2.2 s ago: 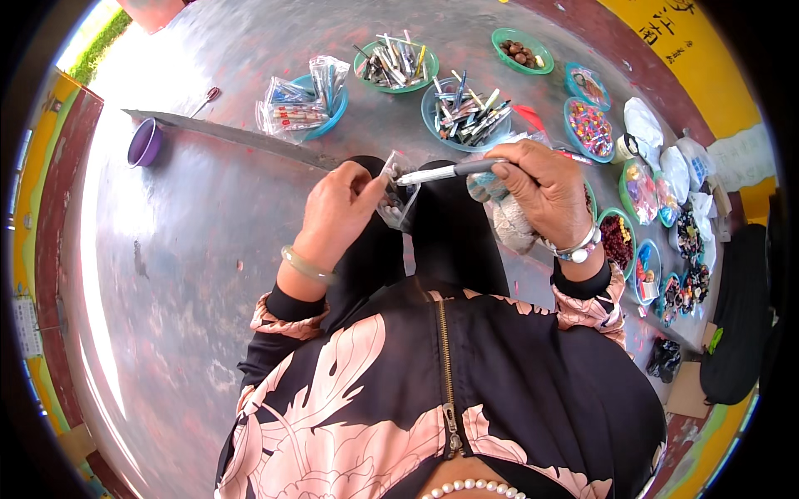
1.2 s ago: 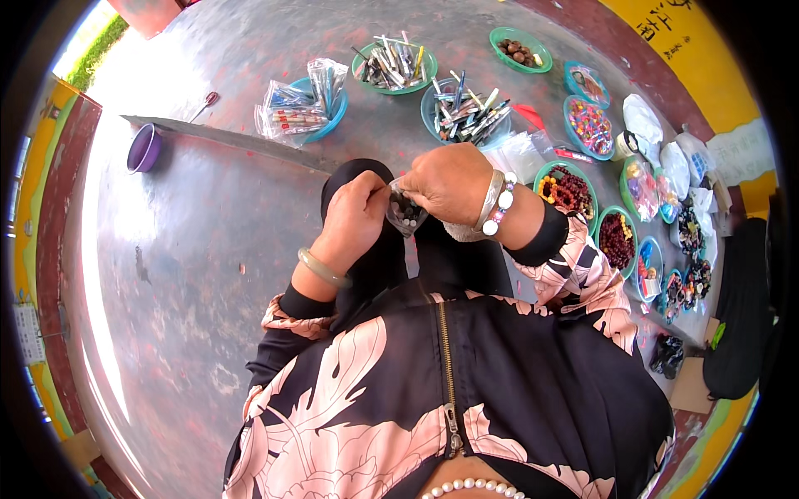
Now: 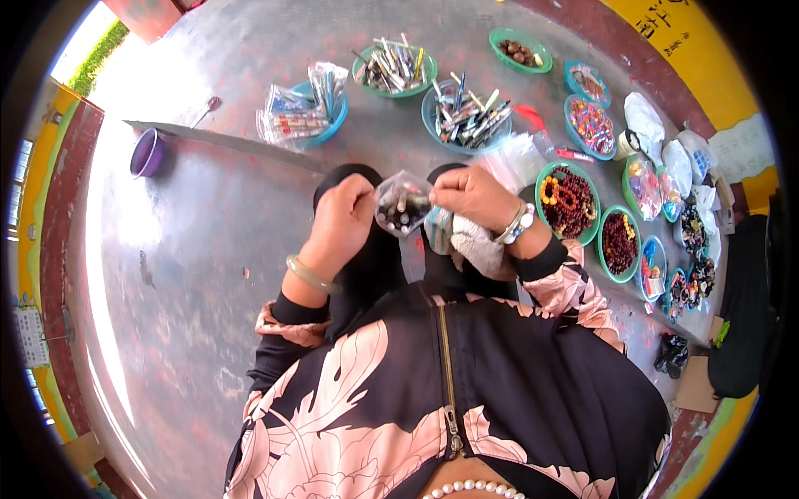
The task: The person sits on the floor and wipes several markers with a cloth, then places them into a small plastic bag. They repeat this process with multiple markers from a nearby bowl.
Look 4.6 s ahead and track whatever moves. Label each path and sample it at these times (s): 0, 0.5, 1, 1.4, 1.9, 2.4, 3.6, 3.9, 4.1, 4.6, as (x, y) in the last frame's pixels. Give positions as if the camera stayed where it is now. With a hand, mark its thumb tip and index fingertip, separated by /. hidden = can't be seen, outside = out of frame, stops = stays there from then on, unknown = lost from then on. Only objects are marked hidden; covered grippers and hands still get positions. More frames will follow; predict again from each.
clear zip bag of markers: (402, 205) (403, 193) (408, 200) (407, 200) (406, 182) stops
gray cloth with teal stripes: (472, 241) (464, 227) (467, 232) (461, 236) (458, 220) (456, 226) (466, 158) (488, 160) (516, 190) (540, 226)
white and tan marker: hidden hidden hidden hidden hidden hidden hidden (457, 99) (474, 101) (469, 128)
left hand: (372, 188)/(366, 196) (377, 190)/(373, 197) (388, 199)/(384, 205) (386, 196)/(384, 205) (384, 170)/(388, 178) (381, 173)/(386, 180) (365, 196)/(369, 195) (358, 187)/(365, 190) (387, 165)/(393, 158) (483, 142)/(500, 153)
right hand: (432, 196)/(437, 206) (433, 181)/(432, 192) (433, 184)/(431, 194) (428, 187)/(424, 196) (432, 165)/(426, 173) (429, 170)/(422, 179) (445, 128)/(452, 134) (476, 119)/(474, 127) (501, 140)/(496, 143) (559, 179)/(551, 175)

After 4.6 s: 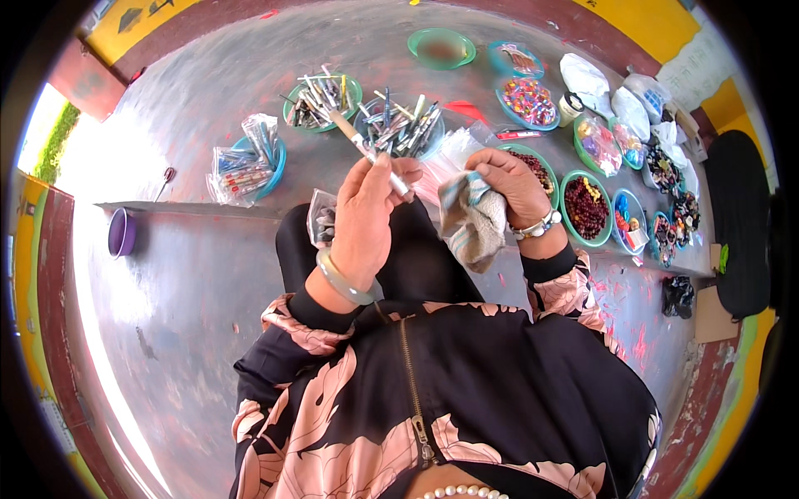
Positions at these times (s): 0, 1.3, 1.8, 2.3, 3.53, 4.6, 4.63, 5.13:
gray cloth with teal stripes: (472, 221) (492, 218) (516, 226) (523, 197) (485, 188) (504, 174) (507, 170) (515, 188)
white and tan marker: (367, 151) (475, 132) (467, 132) (466, 121) hidden (426, 206) (426, 207) (418, 213)
left hand: (383, 160)/(405, 164) (491, 174)/(486, 186) (473, 166)/(454, 173) (467, 166)/(454, 179) (458, 222)/(459, 218) (416, 252)/(419, 273) (415, 254)/(417, 274) (406, 260)/(409, 280)
right hand: (478, 169)/(469, 167) (489, 228)/(504, 212) (524, 229)/(522, 227) (572, 182)/(539, 159) (504, 168)/(490, 151) (538, 134)/(526, 127) (543, 131)/(529, 124) (531, 164)/(539, 169)

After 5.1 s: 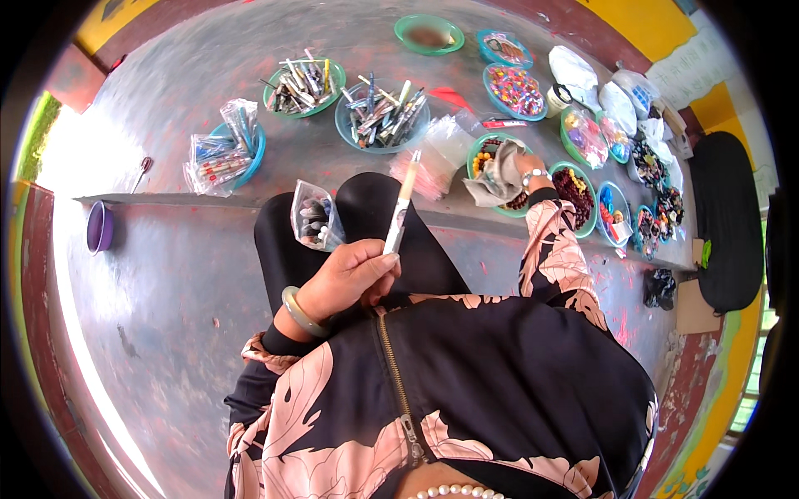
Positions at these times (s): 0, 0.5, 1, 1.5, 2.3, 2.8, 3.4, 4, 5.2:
clear zip bag of markers: (316, 218) (316, 218) (316, 218) (316, 220) (321, 227) (320, 225) (305, 206) (328, 182) (347, 202)
white and tan marker: (403, 205) (402, 208) (373, 169) (290, 193) hidden hidden hidden hidden hidden
left hand: (391, 255)/(394, 275) (393, 258)/(387, 271) (278, 211)/(279, 217) (284, 191)/(279, 197) (302, 199)/(301, 201) (299, 198)/(299, 192) (275, 194)/(282, 187) (251, 184)/(252, 163) (366, 229)/(356, 187)
right hand: (513, 152)/(521, 158) (426, 159)/(413, 167) (412, 122)/(399, 121) (305, 180)/(300, 167) (312, 195)/(308, 190) (320, 198)/(318, 197) (337, 228)/(329, 163) (344, 195)/(327, 176) (373, 205)/(356, 164)

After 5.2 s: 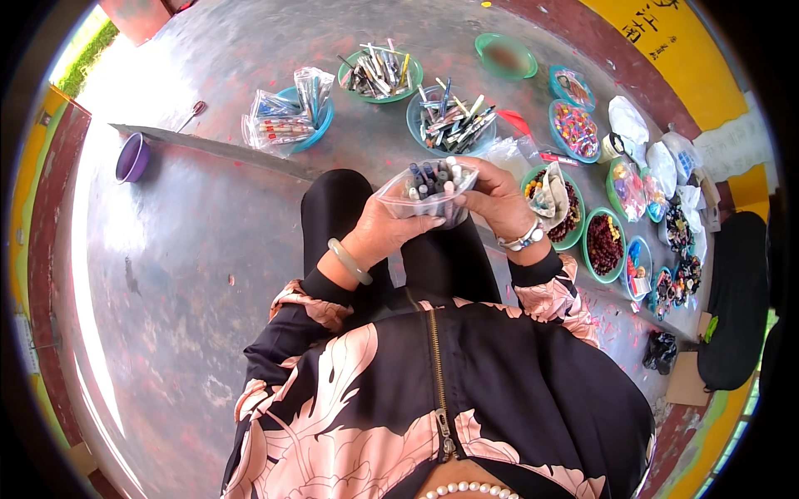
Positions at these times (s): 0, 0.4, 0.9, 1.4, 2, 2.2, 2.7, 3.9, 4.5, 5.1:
clear zip bag of markers: (428, 191) (449, 207) (451, 196) (465, 203) (456, 188) (445, 182) (481, 210) (573, 224) (566, 209) (568, 215)
gray cloth with teal stripes: (551, 197) (551, 197) (551, 197) (551, 197) (545, 199) (545, 199) (451, 143) (470, 136) (435, 146) (436, 155)
left hand: (438, 221)/(437, 179) (459, 244)/(464, 197) (457, 196)/(463, 166) (430, 161)/(450, 158) (414, 158)/(424, 144) (400, 150)/(410, 136) (444, 180)/(453, 165) (403, 144)/(418, 130) (360, 156)/(374, 141) (365, 167)/(378, 153)
right hand: (455, 200)/(446, 158) (511, 222)/(484, 143) (509, 194)/(482, 136) (451, 242)/(436, 203) (545, 203)/(571, 197) (552, 204)/(561, 204) (462, 196)/(459, 176) (567, 242)/(571, 228) (561, 214)/(559, 214) (567, 225)/(566, 220)

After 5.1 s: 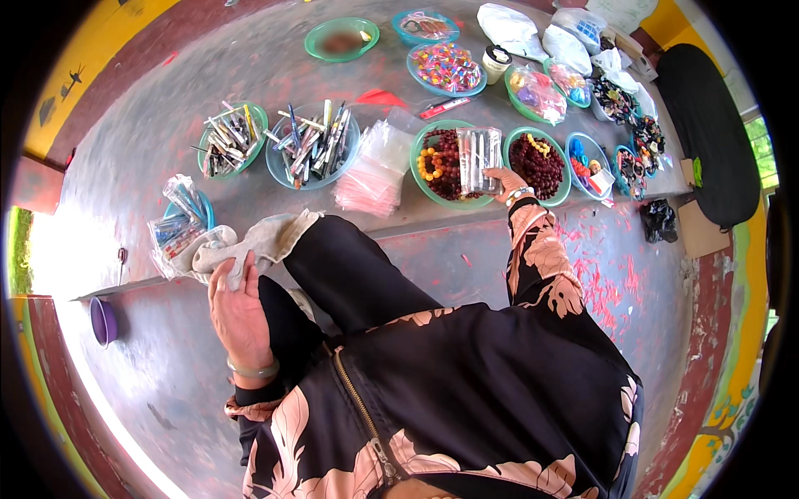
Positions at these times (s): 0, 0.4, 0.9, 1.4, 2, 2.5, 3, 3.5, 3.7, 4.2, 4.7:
gray cloth with teal stripes: (253, 246) (245, 249) (209, 270) (339, 201) (476, 170) (469, 168) stops
empty clear zip bag: hidden hidden hidden hidden hidden (392, 139) (384, 140) (253, 221) (263, 254) (280, 298) (281, 281)
left hand: (219, 286)/(225, 261) (222, 288)/(231, 261) (211, 310)/(219, 277) (274, 300)/(289, 286) (216, 298)/(217, 284) (226, 292)/(227, 281) (227, 295)/(228, 287) (261, 271)/(240, 266) (262, 288)/(251, 298) (259, 322)/(252, 319) (256, 279)/(251, 288)
right hand: (485, 170)/(483, 165) (486, 166)/(496, 151) (358, 191)/(354, 159) (374, 162)/(360, 157) (437, 175)/(444, 172) (401, 161)/(404, 163) (398, 137)/(404, 135) (268, 274)/(277, 263) (271, 296)/(281, 286) (302, 292)/(316, 288) (289, 275)/(311, 279)

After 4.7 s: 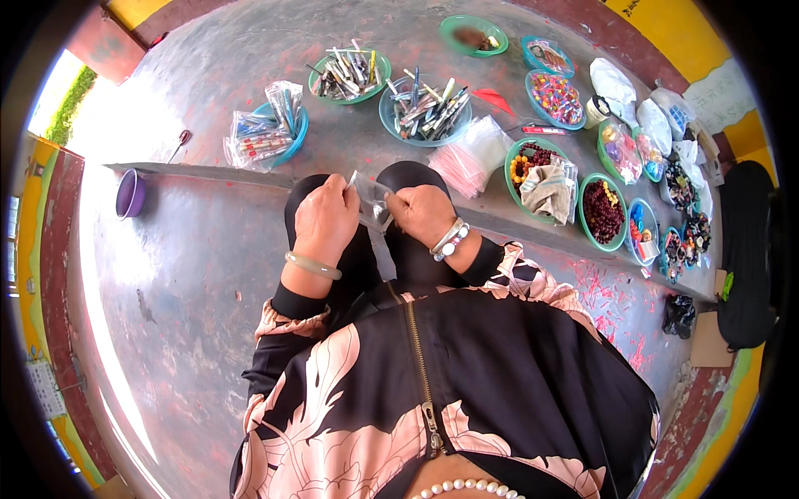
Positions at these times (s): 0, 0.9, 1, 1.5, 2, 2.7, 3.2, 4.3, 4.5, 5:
gray cloth with teal stripes: (548, 190) (545, 192) (547, 190) (488, 167) (447, 137) (502, 151) (483, 143) (432, 124) (402, 163) (426, 200)
empty clear zip bag: (371, 202) (393, 199) stops
slim cream marker: hidden hidden hidden hidden hidden (432, 125) (408, 124) hidden hidden (368, 209)
left hand: (352, 187)/(340, 195) (337, 184)/(336, 195) (337, 187)/(334, 197) (342, 189)/(343, 200) (349, 190)/(347, 199) (379, 162)/(366, 124) (382, 168)/(390, 186) (374, 149)/(371, 118) (362, 171)/(361, 155) (327, 218)/(313, 223)
right hand: (386, 198)/(399, 213) (554, 198)/(565, 198) (561, 192)/(568, 191) (471, 111)/(475, 109) (435, 103)/(443, 104) (480, 126)/(481, 123) (535, 94)/(505, 94) (419, 138)/(428, 124) (408, 187)/(411, 157) (437, 209)/(439, 187)

